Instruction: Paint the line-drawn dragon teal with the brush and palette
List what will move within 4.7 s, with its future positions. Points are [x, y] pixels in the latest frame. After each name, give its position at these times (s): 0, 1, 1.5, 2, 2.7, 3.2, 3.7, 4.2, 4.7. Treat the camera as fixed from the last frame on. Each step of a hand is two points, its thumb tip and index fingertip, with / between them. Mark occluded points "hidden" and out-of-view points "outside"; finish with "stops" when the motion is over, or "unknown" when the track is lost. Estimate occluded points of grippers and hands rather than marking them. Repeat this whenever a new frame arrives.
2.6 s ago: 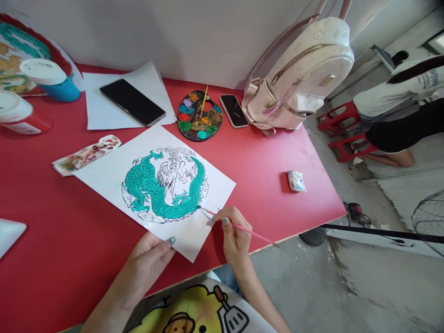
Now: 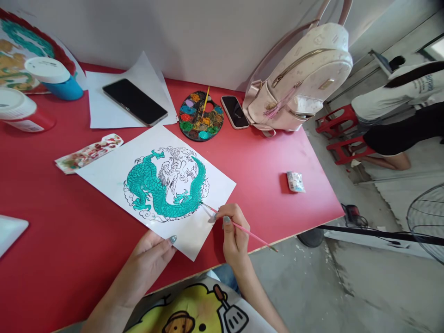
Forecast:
white sheet with teal dragon drawing: [165, 185] [168, 196] [170, 201] [172, 205] [210, 210] [214, 200] stops
pink paintbrush: [239, 227] [281, 230] [297, 233] [300, 238] [311, 236] [296, 204] [237, 125] [221, 160] [215, 168]
left hand: [174, 231]/[182, 212] [156, 245]/[162, 217] unknown
right hand: [229, 214]/[215, 220] [272, 216]/[258, 217] [291, 220]/[276, 219] [292, 224]/[280, 222] [306, 223]/[294, 222] [302, 199]/[286, 202] [243, 109]/[229, 130] [209, 158]/[206, 176] [200, 169]/[201, 181]

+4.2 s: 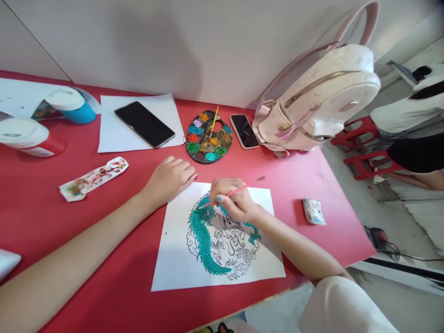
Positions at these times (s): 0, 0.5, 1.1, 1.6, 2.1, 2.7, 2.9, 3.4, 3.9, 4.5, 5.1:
pink paintbrush: [231, 193] [224, 200] [224, 195] [225, 192] [226, 193] [226, 191] [224, 195] [226, 191] [223, 196] stops
right hand: [217, 194]/[213, 208] [207, 204]/[207, 213] [210, 200]/[208, 209] [209, 197]/[208, 205] [209, 195]/[208, 204] [209, 194]/[209, 204] [209, 195]/[210, 203] [211, 191]/[212, 200] [207, 200]/[204, 209] stops

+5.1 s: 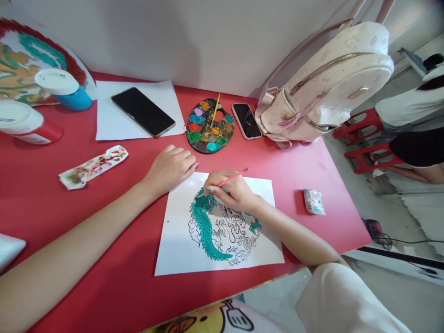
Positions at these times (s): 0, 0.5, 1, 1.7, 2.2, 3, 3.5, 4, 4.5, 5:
pink paintbrush: [224, 182] [224, 182] [226, 179] [224, 185] [222, 184] [225, 178] [248, 145] [248, 145] [243, 157] [222, 178]
right hand: [208, 187]/[205, 197] [206, 186]/[205, 197] [209, 183]/[208, 195] [209, 188]/[206, 201] [205, 189]/[204, 201] [211, 179]/[209, 195] [239, 140]/[232, 149] [238, 140]/[231, 150] [229, 157]/[224, 174] [209, 181]/[210, 194]

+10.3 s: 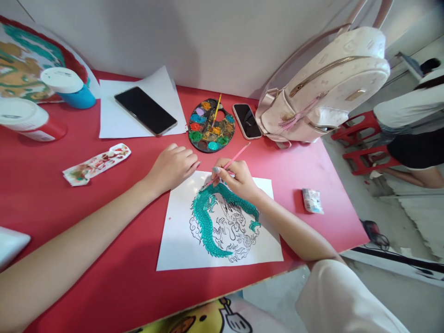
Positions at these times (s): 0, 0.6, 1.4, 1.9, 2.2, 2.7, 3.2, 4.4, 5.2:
pink paintbrush: [226, 166] [226, 167] [226, 167] [225, 169] [225, 169] [227, 166] [225, 170] [223, 177] [224, 177]
right hand: [210, 167]/[213, 181] [211, 167]/[213, 181] [211, 167]/[213, 181] [211, 169]/[212, 182] [211, 169]/[213, 182] [213, 167]/[213, 181] [213, 169]/[214, 183] [210, 178]/[209, 191] [213, 182]/[211, 193]

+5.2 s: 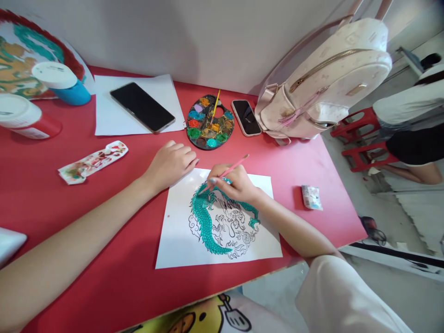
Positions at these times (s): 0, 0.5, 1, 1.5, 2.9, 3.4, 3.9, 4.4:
pink paintbrush: [223, 175] [228, 168] [259, 158] [244, 157] [256, 161] [247, 173] [239, 179] [239, 178]
left hand: [196, 159]/[188, 165] [196, 159]/[188, 166] [197, 164]/[186, 170] [201, 172]/[186, 174] stops
right hand: [211, 179]/[209, 191] [212, 171]/[210, 184] [259, 153]/[242, 166] [245, 155]/[233, 158] [255, 154]/[248, 163] [237, 168]/[232, 181] [226, 176]/[224, 186] [225, 177]/[222, 186]

